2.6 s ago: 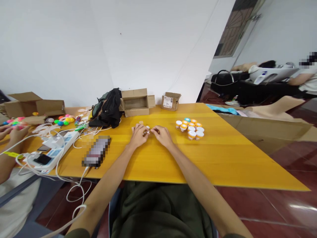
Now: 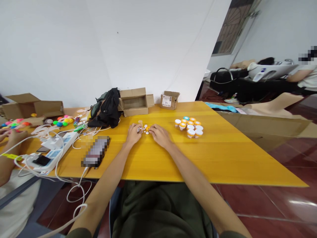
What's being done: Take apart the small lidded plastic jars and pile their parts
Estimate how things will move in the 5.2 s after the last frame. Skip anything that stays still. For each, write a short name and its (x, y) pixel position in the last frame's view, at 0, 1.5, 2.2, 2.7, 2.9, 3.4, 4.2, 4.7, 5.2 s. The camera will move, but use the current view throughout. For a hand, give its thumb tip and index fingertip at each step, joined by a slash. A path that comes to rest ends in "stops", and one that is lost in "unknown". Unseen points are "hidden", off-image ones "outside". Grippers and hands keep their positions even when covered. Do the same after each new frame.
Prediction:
orange and white jar body: (177, 123) (177, 123) (177, 123) (174, 125) (172, 125) (169, 127) (158, 135) stops
white round jar lid: (139, 130) hidden hidden hidden (131, 124) stops
left hand: (141, 131)/(143, 128) (150, 129)/(153, 126) (141, 122)/(143, 120) (141, 123)/(143, 120) (147, 129)/(151, 126) (159, 136)/(159, 129) (156, 130)/(156, 133) (157, 131)/(157, 129) (157, 131)/(157, 130)
right hand: (150, 132)/(146, 132) (156, 126)/(155, 124) (156, 126)/(154, 125) (166, 121)/(163, 122) (172, 124)/(171, 122) (167, 128)/(165, 126) (152, 137)/(156, 135) stops

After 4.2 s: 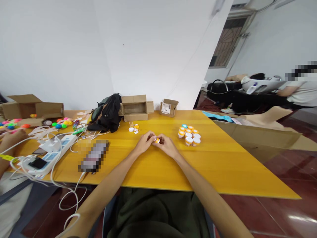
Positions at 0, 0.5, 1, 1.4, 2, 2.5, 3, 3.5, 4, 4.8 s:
clear plastic jar cup: (154, 140) (153, 139) (154, 139) (154, 138) (154, 139) (153, 140) (153, 139) (150, 134) (151, 134) (153, 130)
left hand: (156, 137)/(155, 139) (157, 137)/(156, 135) (157, 137)/(156, 137) (157, 139)/(157, 136) (155, 135)/(151, 142) (153, 133)/(149, 142) (152, 132)/(148, 140) (151, 132)/(148, 133) (149, 137)/(151, 132) (157, 142)/(155, 139)
right hand: (152, 143)/(155, 142) (153, 143)/(155, 140) (153, 143)/(155, 140) (154, 143)/(155, 140) (153, 143)/(154, 139) (153, 144)/(154, 140) (153, 143)/(154, 139) (156, 140)/(157, 137) (155, 142)/(156, 141) (158, 137)/(156, 137)

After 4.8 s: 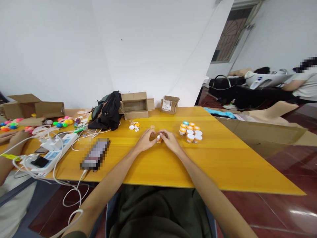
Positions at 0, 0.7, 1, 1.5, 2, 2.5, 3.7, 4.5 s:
orange and white jar body: (158, 138) (155, 139) (155, 138) (154, 138) (149, 136) stops
white round jar lid: hidden hidden hidden (160, 138) (162, 136) (155, 130) (154, 135) (154, 134)
left hand: (158, 139)/(156, 136) (157, 142)/(158, 140) (158, 142)/(158, 138) (158, 143)/(156, 139) (151, 140)/(150, 135) (150, 140)/(149, 135) (154, 135)/(154, 136) (155, 134)/(154, 134)
right hand: (159, 134)/(156, 134) (156, 138)/(156, 137) (156, 139)/(158, 139) (157, 138)/(157, 138) (156, 137)/(156, 137) (151, 133)/(149, 131) (153, 138)/(154, 140) (154, 134)/(155, 140)

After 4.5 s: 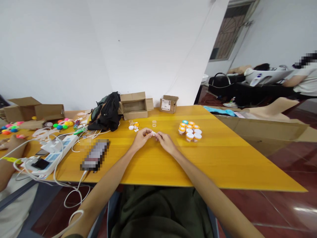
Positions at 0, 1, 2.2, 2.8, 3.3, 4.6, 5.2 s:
right hand: (153, 134)/(155, 140) (159, 129)/(157, 136) (155, 133)/(154, 136) (155, 133)/(155, 140) (160, 128)/(157, 136) (158, 136)/(155, 135) (154, 132)/(153, 134)

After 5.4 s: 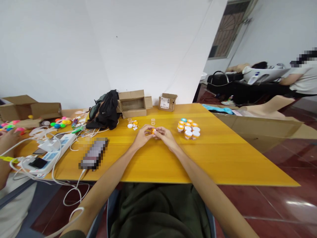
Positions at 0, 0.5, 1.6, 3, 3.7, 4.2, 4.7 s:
left hand: (155, 135)/(155, 129) (155, 135)/(157, 129) (148, 135)/(152, 131) (152, 133)/(152, 134) (155, 136)/(155, 131) (154, 135)/(154, 132) (152, 135)/(154, 133)

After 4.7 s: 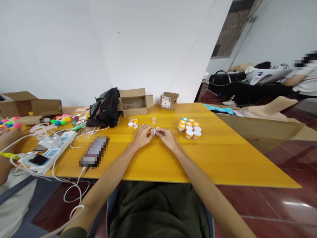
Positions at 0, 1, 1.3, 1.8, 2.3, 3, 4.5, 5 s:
white round jar lid: (153, 132) (154, 132) (154, 132) (161, 130) (160, 133) stops
left hand: (153, 134)/(155, 131) (154, 136)/(156, 133) (154, 135)/(155, 132) (151, 135)/(154, 131) (149, 132)/(153, 130) (146, 131)/(152, 130) (153, 137)/(154, 136) (155, 138)/(156, 129)
right hand: (155, 134)/(154, 134) (154, 133)/(152, 136) (155, 133)/(152, 135) (162, 129)/(161, 132) (161, 131)/(159, 132) (155, 135)/(153, 137) (157, 134)/(155, 136) (160, 131)/(157, 132)

